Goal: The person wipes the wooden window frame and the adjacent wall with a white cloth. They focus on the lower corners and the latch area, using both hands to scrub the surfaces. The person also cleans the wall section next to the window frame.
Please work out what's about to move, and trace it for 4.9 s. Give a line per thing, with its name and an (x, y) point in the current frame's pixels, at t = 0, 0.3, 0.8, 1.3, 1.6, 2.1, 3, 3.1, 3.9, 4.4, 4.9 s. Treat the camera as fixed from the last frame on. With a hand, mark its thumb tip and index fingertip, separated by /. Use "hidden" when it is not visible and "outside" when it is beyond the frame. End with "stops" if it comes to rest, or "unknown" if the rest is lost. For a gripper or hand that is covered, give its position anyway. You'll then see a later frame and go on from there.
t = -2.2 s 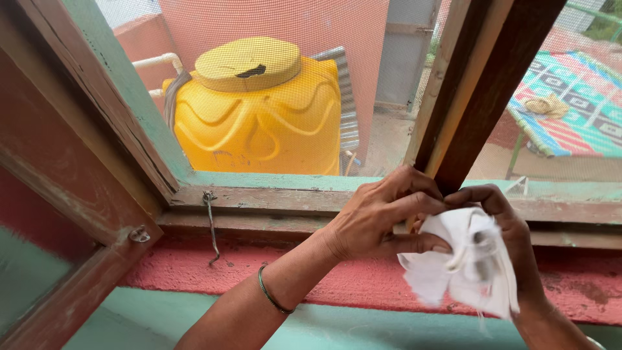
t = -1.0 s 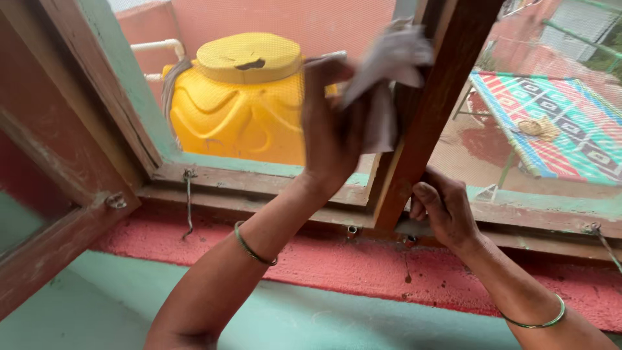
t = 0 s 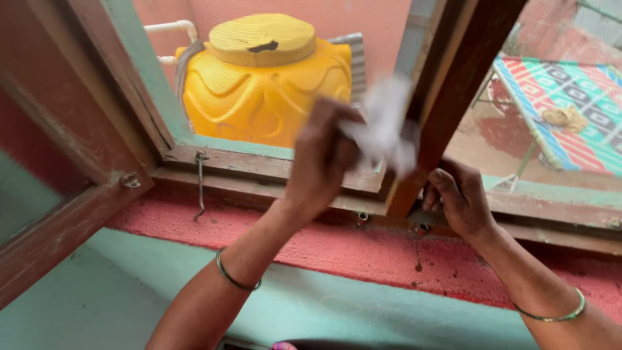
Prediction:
white cloth: (384, 126) (432, 79) (385, 197) (395, 198) (381, 222) (427, 97) (408, 124) (399, 90) (404, 205) (412, 121) (391, 144)
left hand: (343, 140)/(359, 123) (393, 114)/(408, 71) (358, 206)/(385, 182) (372, 194)/(380, 164) (364, 207)/(370, 184) (401, 118)/(403, 79) (367, 131)/(362, 106) (359, 105)/(349, 82) (375, 208)/(373, 182) (398, 149)/(398, 114) (368, 158)/(361, 134)

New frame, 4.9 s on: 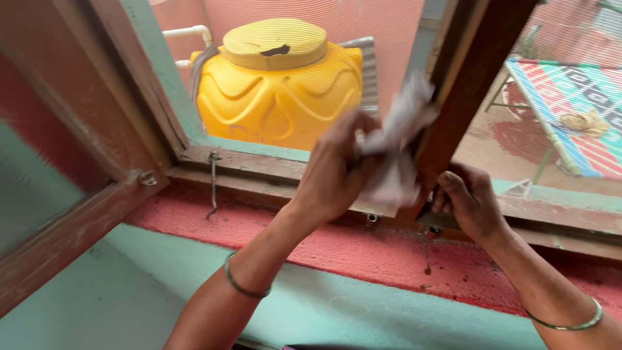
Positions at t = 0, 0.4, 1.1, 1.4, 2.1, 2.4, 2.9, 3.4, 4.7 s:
white cloth: (398, 146) (413, 104) (454, 225) (465, 248) (544, 146) (455, 182) (454, 213) (471, 154) (442, 212)
left hand: (376, 159)/(369, 136) (401, 131)/(397, 102) (421, 211)/(447, 188) (443, 210)/(450, 189) (432, 171)/(403, 124) (432, 166)/(402, 111) (414, 156)/(397, 110) (409, 157)/(395, 112) (415, 155)/(403, 116)
right hand: (443, 172)/(434, 186) (444, 174)/(433, 183) (519, 173)/(494, 171) (464, 190)/(462, 189) (546, 156)/(582, 138) (443, 180)/(468, 171) (471, 210)/(466, 200) (456, 173)/(468, 150) (445, 218)/(435, 205)

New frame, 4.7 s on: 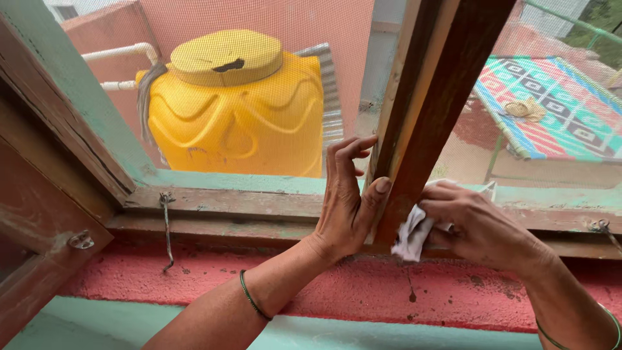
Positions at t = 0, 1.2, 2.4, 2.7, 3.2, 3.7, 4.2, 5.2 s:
white cloth: (418, 228) (503, 176) (452, 179) (417, 218) (463, 237) (502, 292) (386, 140) (347, 237)
left hand: (387, 179)/(369, 135) (381, 173)/(365, 135) (385, 172)/(366, 134) (379, 171)/(361, 135) (419, 232)/(421, 200) (455, 289)/(461, 203) (344, 156)/(330, 135) (337, 204)/(338, 173)
right hand: (422, 234)/(411, 222) (506, 197)/(507, 175) (447, 186)/(449, 176) (423, 221)/(423, 213) (517, 269)/(508, 262) (493, 259)/(480, 254) (460, 202)/(462, 195) (413, 221)/(412, 211)

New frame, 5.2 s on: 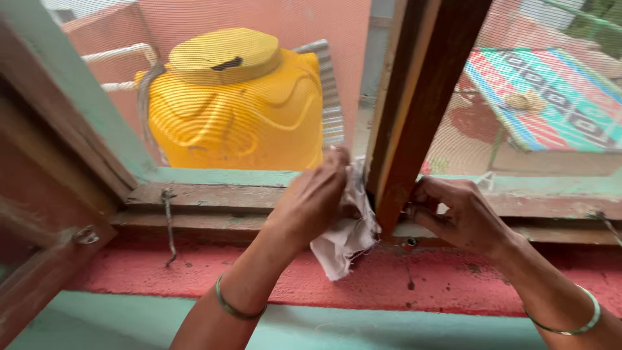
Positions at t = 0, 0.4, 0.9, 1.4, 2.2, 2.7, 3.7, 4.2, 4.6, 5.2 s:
white cloth: (348, 228) (343, 187) (394, 154) (392, 147) (292, 202) (251, 226) (147, 182) (90, 128) (176, 213) (125, 181)
left hand: (338, 197)/(337, 166) (347, 163)/(333, 160) (372, 178)/(376, 144) (351, 164)/(351, 139) (274, 212)/(278, 199) (231, 243)/(228, 210) (115, 243)/(86, 214) (113, 248)/(93, 219) (123, 255)/(96, 230) (121, 253)/(89, 229)
right hand: (412, 211)/(411, 201) (411, 215)/(408, 201) (415, 219)/(409, 203) (414, 222)/(412, 208) (376, 215)/(376, 204) (267, 254)/(234, 228) (140, 169)/(135, 156) (109, 155)/(94, 135) (163, 208)/(159, 197) (139, 190)/(123, 182)

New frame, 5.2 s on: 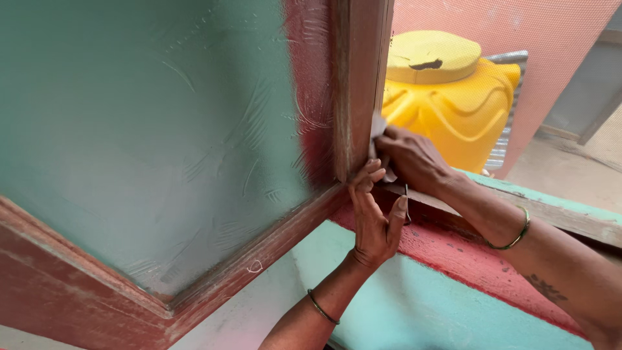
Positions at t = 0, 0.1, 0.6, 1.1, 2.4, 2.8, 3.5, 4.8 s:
white cloth: (379, 144) (377, 147) (385, 162) (429, 151) (467, 217) (419, 181) (534, 218) (404, 133)
metal hook latch: (406, 201) (406, 201) (414, 193) (414, 183) (414, 183) (414, 183) (414, 183) (408, 178)
left hand: (401, 198)/(381, 172) (401, 196)/(378, 169) (402, 198)/(379, 168) (413, 198)/(399, 169) (403, 204)/(410, 172) (412, 196)/(407, 167) (421, 193)/(404, 170) (398, 188)/(407, 202)
right hand: (386, 154)/(378, 144) (381, 167)/(374, 158) (395, 149)/(392, 145) (453, 139)/(453, 134) (475, 213)/(476, 201) (448, 209)/(427, 189) (574, 243)/(543, 209) (412, 125)/(413, 116)

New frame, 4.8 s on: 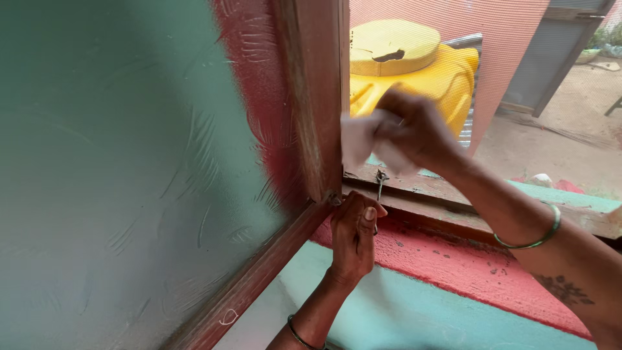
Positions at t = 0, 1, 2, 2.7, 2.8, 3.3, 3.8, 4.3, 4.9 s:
white cloth: (369, 139) (356, 149) (405, 194) (450, 194) (433, 200) (445, 226) (348, 169) (359, 110) (378, 150)
left hand: (369, 204)/(380, 215) (363, 212)/(375, 221) (378, 198)/(378, 216) (382, 199)/(378, 213) (382, 200)/(378, 213) (370, 205)/(374, 222) (370, 208)/(370, 229) (374, 212)/(376, 230) (374, 213)/(378, 231)
right hand: (376, 130)/(377, 120) (367, 142)/(370, 131) (433, 188)/(420, 182) (477, 184)/(462, 172) (467, 212)/(450, 199) (456, 225)/(453, 219) (366, 178)/(355, 171) (353, 113)/(363, 98) (372, 138)/(373, 130)

